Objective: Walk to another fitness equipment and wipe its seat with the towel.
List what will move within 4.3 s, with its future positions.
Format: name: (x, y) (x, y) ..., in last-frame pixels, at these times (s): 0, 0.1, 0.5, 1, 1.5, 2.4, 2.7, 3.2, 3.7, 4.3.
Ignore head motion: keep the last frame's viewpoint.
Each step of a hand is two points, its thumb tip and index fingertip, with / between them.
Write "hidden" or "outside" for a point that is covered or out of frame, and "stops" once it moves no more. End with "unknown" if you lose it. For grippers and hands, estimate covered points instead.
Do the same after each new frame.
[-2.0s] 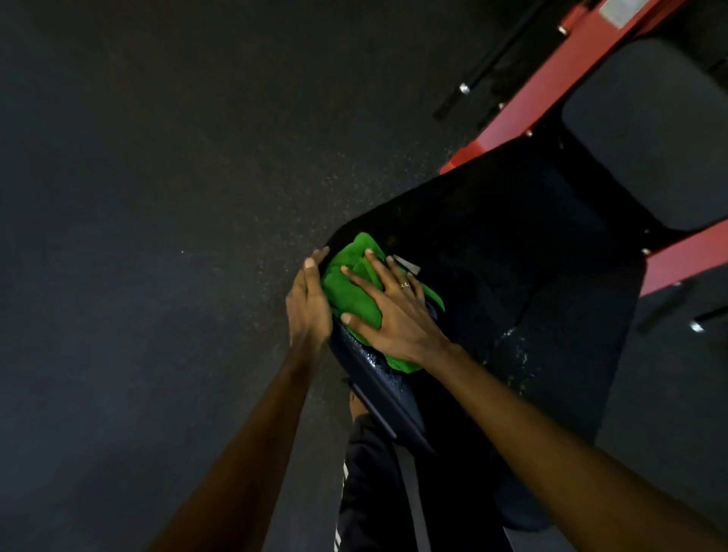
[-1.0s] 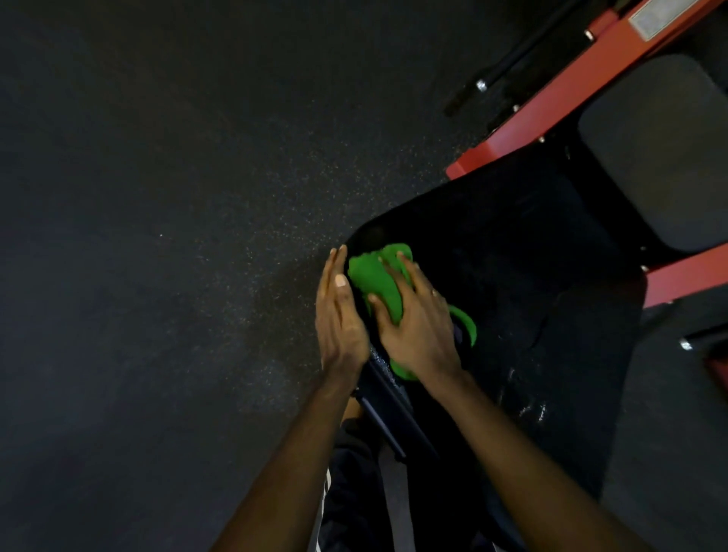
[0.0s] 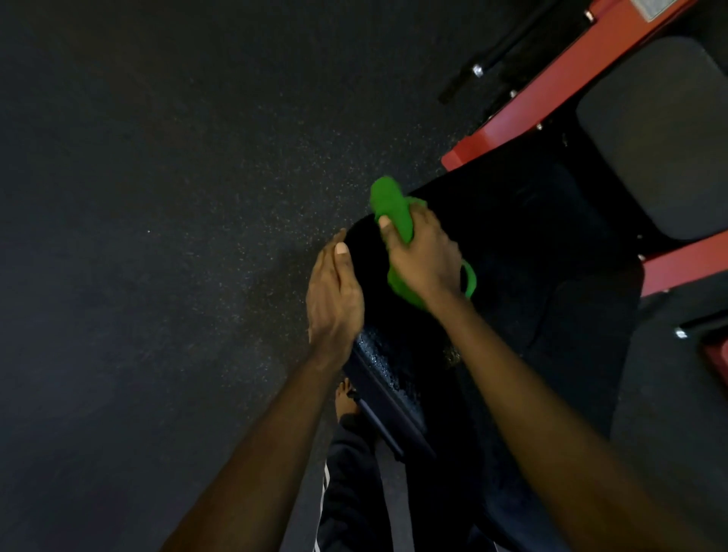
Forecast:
green towel: (404, 237) (392, 289) (437, 200) (478, 290) (406, 350) (476, 399) (442, 354) (517, 417) (536, 448) (553, 476)
left hand: (337, 248)/(343, 232) (336, 248)/(342, 232) (338, 251)/(343, 233) (341, 251)/(341, 233) (354, 253)/(355, 234) (376, 293)/(365, 258) (381, 302)/(371, 264) (396, 312)/(385, 274) (398, 313)/(385, 276) (407, 321)/(392, 285)
right hand: (384, 234)/(405, 217) (369, 284)/(388, 250) (425, 192)/(441, 187) (472, 288)/(488, 277) (383, 330)/(406, 295) (466, 384)/(484, 351) (430, 329)/(453, 309) (501, 380)/(520, 364) (520, 429)/(540, 404) (538, 458)/(557, 430)

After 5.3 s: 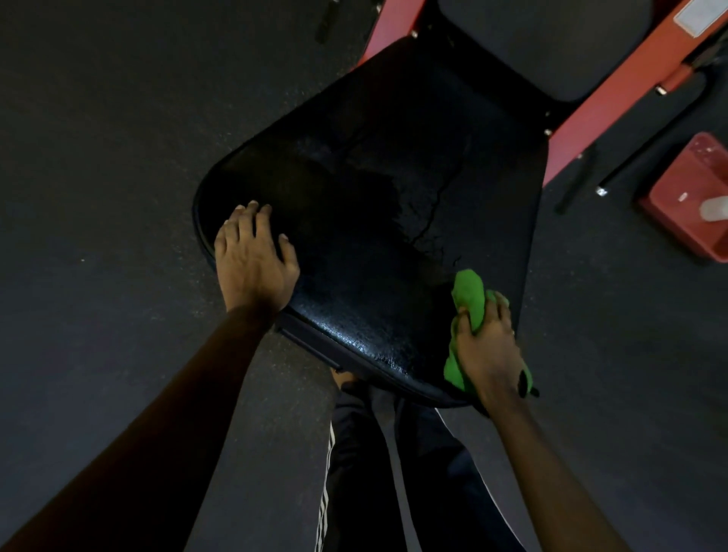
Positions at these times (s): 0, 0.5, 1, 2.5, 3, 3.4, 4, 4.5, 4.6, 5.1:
green towel: (474, 330) (346, 275) (365, 284) (399, 323) (397, 308) (310, 244) (313, 229) (284, 240) (284, 225) (296, 210)
left hand: (278, 237)/(260, 211) (279, 237)/(260, 210) (279, 237)/(260, 211) (253, 232)/(263, 204) (245, 228)/(247, 195) (240, 228)/(237, 192) (236, 225)/(237, 193) (234, 224)/(230, 190) stops
right hand: (462, 311)/(487, 296) (338, 274)/(356, 241) (344, 265)/(371, 243) (388, 293)/(417, 281) (383, 297)/(408, 267) (282, 218)/(306, 195) (277, 210)/(296, 179) (260, 233)/(258, 190) (259, 219)/(256, 177) (270, 191)/(276, 160)

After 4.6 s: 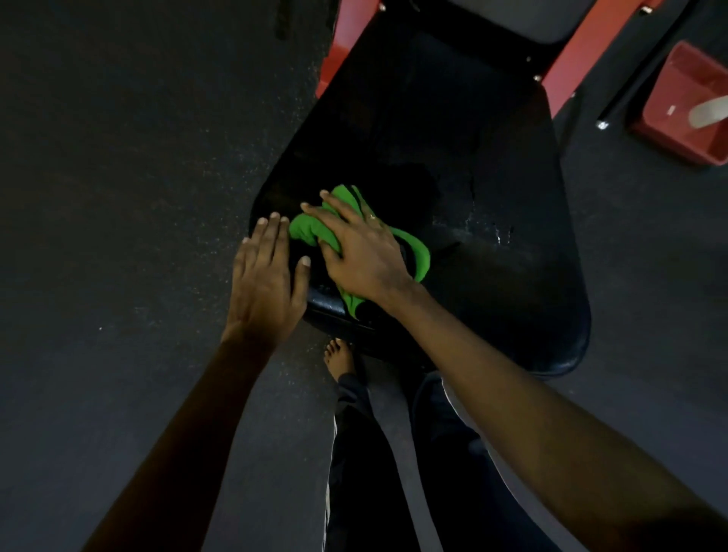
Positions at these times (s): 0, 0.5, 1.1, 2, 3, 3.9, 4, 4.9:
green towel: (348, 244) (351, 225) (331, 213) (357, 301) (275, 212) (270, 227) (276, 215) (381, 244)
left hand: (302, 257)/(279, 222) (303, 256)/(282, 222) (289, 259)/(259, 226) (241, 247)/(254, 221) (348, 309)/(343, 272) (413, 347)/(410, 304) (410, 347)/(410, 305) (334, 296)/(332, 259)
right hand: (322, 245)/(307, 202) (322, 212)/(318, 178) (297, 200)/(295, 164) (354, 319)/(316, 274) (250, 224)/(239, 201) (236, 244)/(229, 219) (241, 228)/(240, 202) (351, 227)/(356, 195)

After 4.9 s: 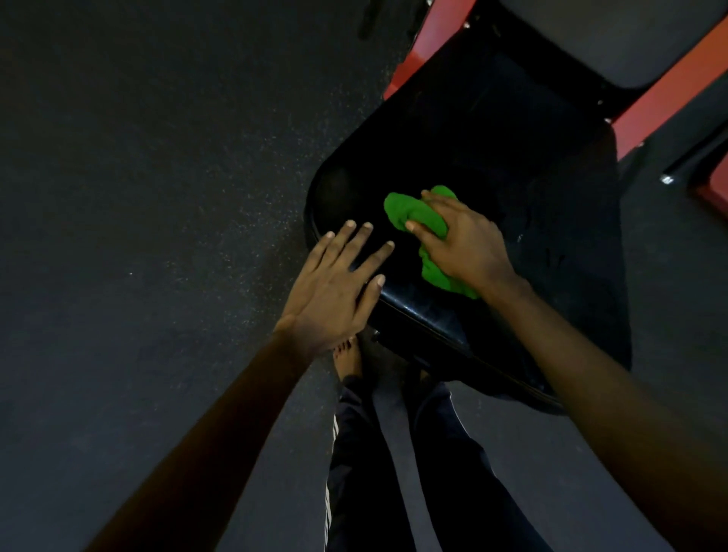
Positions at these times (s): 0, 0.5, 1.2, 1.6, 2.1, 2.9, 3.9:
green towel: (432, 237) (445, 258) (419, 202) (427, 221) (433, 215) (551, 313) (559, 360)
left hand: (377, 275)/(382, 240) (362, 214)/(358, 174) (361, 213)/(357, 177) (364, 211)/(358, 172) (364, 212)/(358, 175) (419, 235)/(406, 200) (458, 260)/(439, 217)
right hand: (407, 213)/(417, 184) (419, 238)/(426, 207) (400, 178)/(405, 154) (416, 224)/(415, 183) (413, 202)/(421, 172) (539, 305)/(557, 270) (539, 350)/(557, 305)

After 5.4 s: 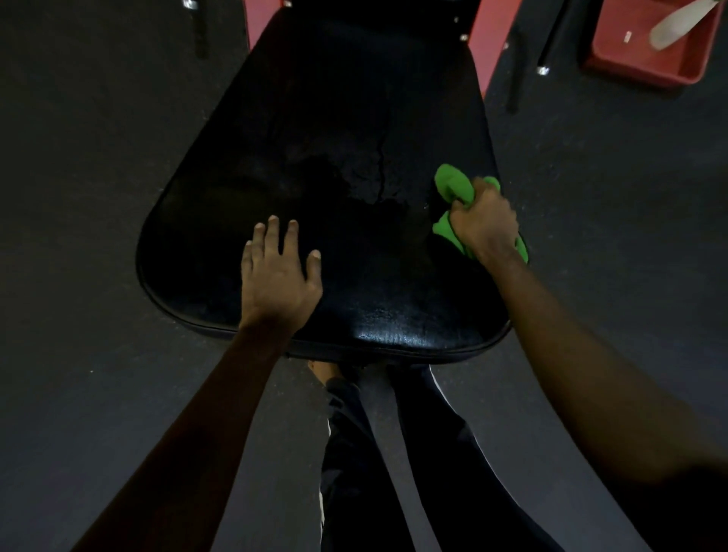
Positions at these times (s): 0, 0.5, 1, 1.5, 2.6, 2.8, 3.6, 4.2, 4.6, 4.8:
green towel: (469, 209) (395, 213) (378, 244) (330, 238) (284, 157) (280, 175) (247, 193) (179, 172) (157, 195) (173, 156)
left hand: (312, 253)/(286, 222) (316, 254)/(289, 223) (315, 252)/(290, 225) (242, 230)/(224, 199) (238, 225)/(221, 193) (221, 220)/(205, 196) (184, 233)/(173, 201) (200, 276)/(210, 237) stops
right hand: (456, 209)/(464, 199) (377, 205)/(381, 180) (360, 233)/(355, 194) (306, 232)/(306, 202) (264, 150)/(272, 145) (259, 177)/(265, 164) (222, 188)/(223, 156) (158, 188)/(160, 170) (125, 217)/(146, 199) (144, 169)/(163, 147)

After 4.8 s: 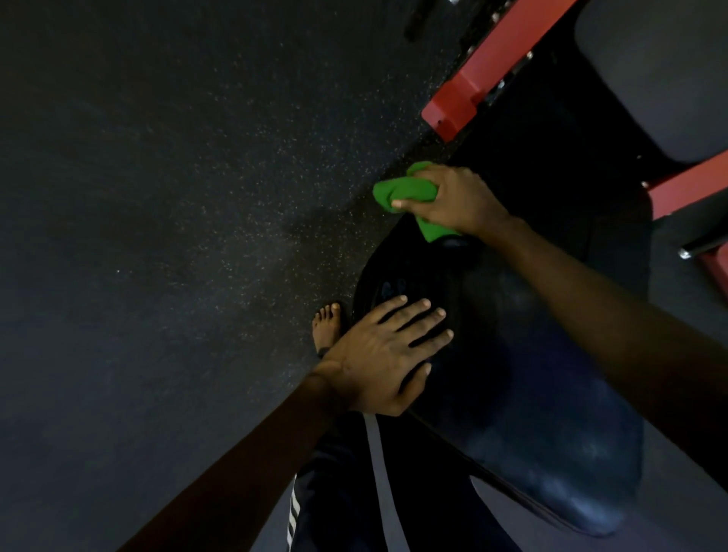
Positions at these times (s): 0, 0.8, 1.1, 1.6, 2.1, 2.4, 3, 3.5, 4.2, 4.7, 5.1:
green towel: (424, 199) (479, 251) (495, 212) (521, 336) (528, 347) (577, 306) (578, 306) (611, 389) (614, 359) (637, 439) (639, 335)
left hand: (424, 363)/(443, 324) (419, 269)/(416, 232) (448, 248)/(437, 206) (449, 247)/(440, 207) (463, 255)/(455, 211) (503, 303)/(496, 259) (502, 306)/(494, 263) (554, 307)/(538, 271) (549, 337)/(545, 298) (575, 348)/(566, 310) (575, 347)/(564, 307)
right hand: (396, 200)/(410, 176) (459, 253)/(469, 222) (486, 198)/(495, 191) (516, 321)/(529, 286) (509, 349)/(516, 309) (573, 305)/(583, 292) (576, 298)/(584, 285) (601, 385)/(616, 356) (610, 333)/(615, 325) (618, 429)/(621, 400) (636, 322)/(635, 317)

